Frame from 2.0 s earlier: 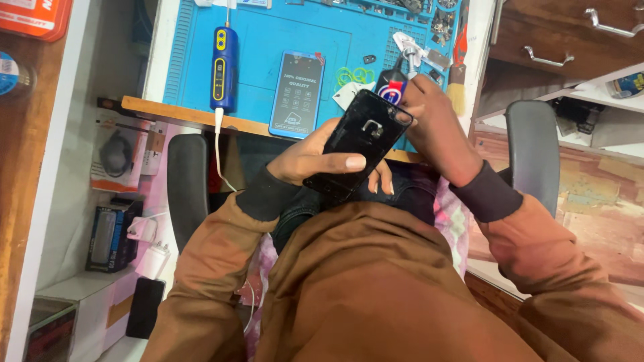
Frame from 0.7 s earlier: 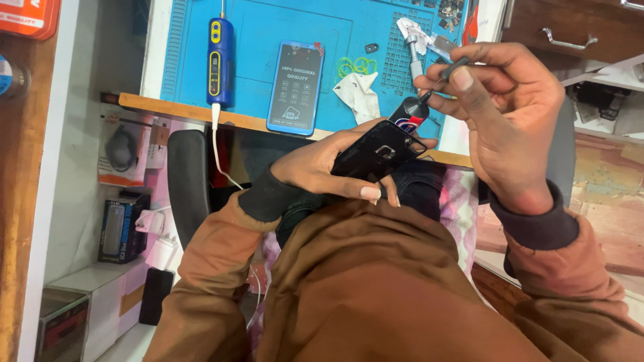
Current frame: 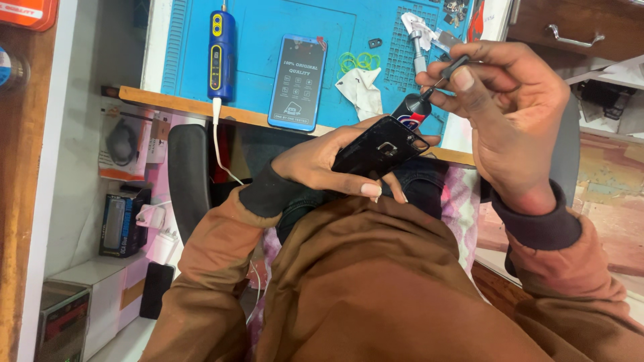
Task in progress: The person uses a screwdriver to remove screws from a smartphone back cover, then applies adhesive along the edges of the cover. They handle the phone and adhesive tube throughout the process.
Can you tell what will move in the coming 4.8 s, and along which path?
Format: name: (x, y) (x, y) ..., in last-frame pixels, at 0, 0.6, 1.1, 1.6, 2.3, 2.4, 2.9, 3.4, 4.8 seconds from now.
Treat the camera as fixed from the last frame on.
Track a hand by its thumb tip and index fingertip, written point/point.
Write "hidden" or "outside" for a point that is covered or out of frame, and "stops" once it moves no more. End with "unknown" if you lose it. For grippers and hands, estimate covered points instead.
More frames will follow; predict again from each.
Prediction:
black phone back cover: (378, 150) (360, 136) (323, 95) (327, 90) (354, 107) (359, 102) (388, 89) (427, 61) (427, 72)
red and blue adhesive tube: (410, 115) (400, 83) (394, 65) (404, 63) stops
blue smartphone with exposed battery: (298, 82) (298, 82) (298, 82) (298, 82) (298, 82) (298, 82) (298, 82) (297, 60) (323, 95)
black adhesive tube cap: (455, 68) (412, 46) (402, 7) (401, 19) stops
left hand: (379, 190)/(419, 132) (358, 146)/(411, 112) (311, 77)/(341, 28) (265, 67)/(305, 12) (273, 71)/(332, 12) (272, 64)/(339, 26) (338, 99)/(314, 35) (295, 81)/(286, 5) (312, 85)/(310, 27)
right hand: (459, 72)/(460, 49) (430, 97)/(412, 87) (396, 101)/(391, 94) (420, 78)/(366, 110) (409, 94)/(347, 104) (409, 95)/(349, 102) (425, 92)/(366, 90) (469, 68)/(402, 55) (471, 87)/(407, 56)

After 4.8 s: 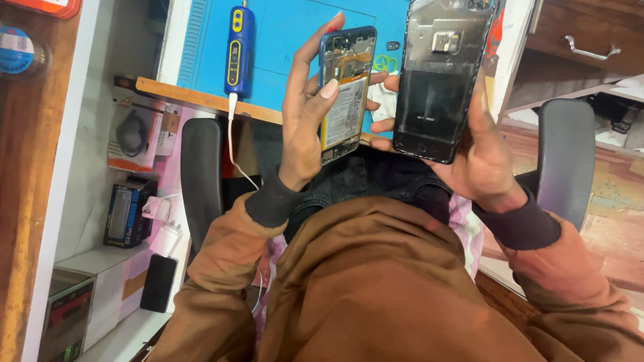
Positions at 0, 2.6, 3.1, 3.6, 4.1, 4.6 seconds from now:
black phone back cover: (441, 76) (405, 56) (377, 44) (352, 32) (350, 28) (345, 27)
blue smartphone with exposed battery: (344, 96) (337, 112) stops
left hand: (327, 85)/(327, 27) (366, 68)/(363, 41) unknown
right hand: (485, 94)/(421, 60) (431, 49)/(431, 56) (373, 85)/(384, 69) (339, 93)/(347, 82) (335, 90)/(347, 73) (346, 79)/(346, 70)

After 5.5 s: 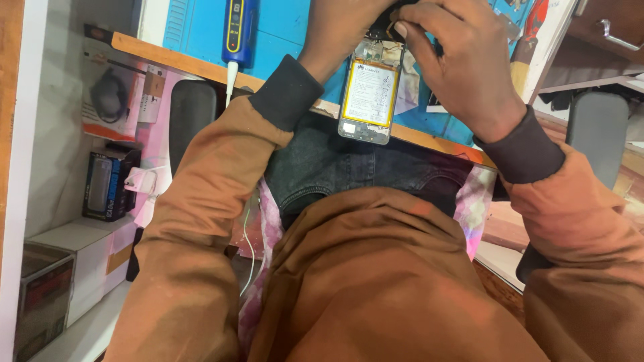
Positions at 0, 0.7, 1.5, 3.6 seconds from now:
black phone back cover: (385, 22) (391, 29) (397, 30) (402, 34)
left hand: outside outside/(389, 7) (408, 22)/(395, 19) (387, 18)/(375, 28)
right hand: (412, 35)/(408, 27) (426, 24)/(417, 18) (424, 15)/(428, 13) (426, 20)/(446, 30)

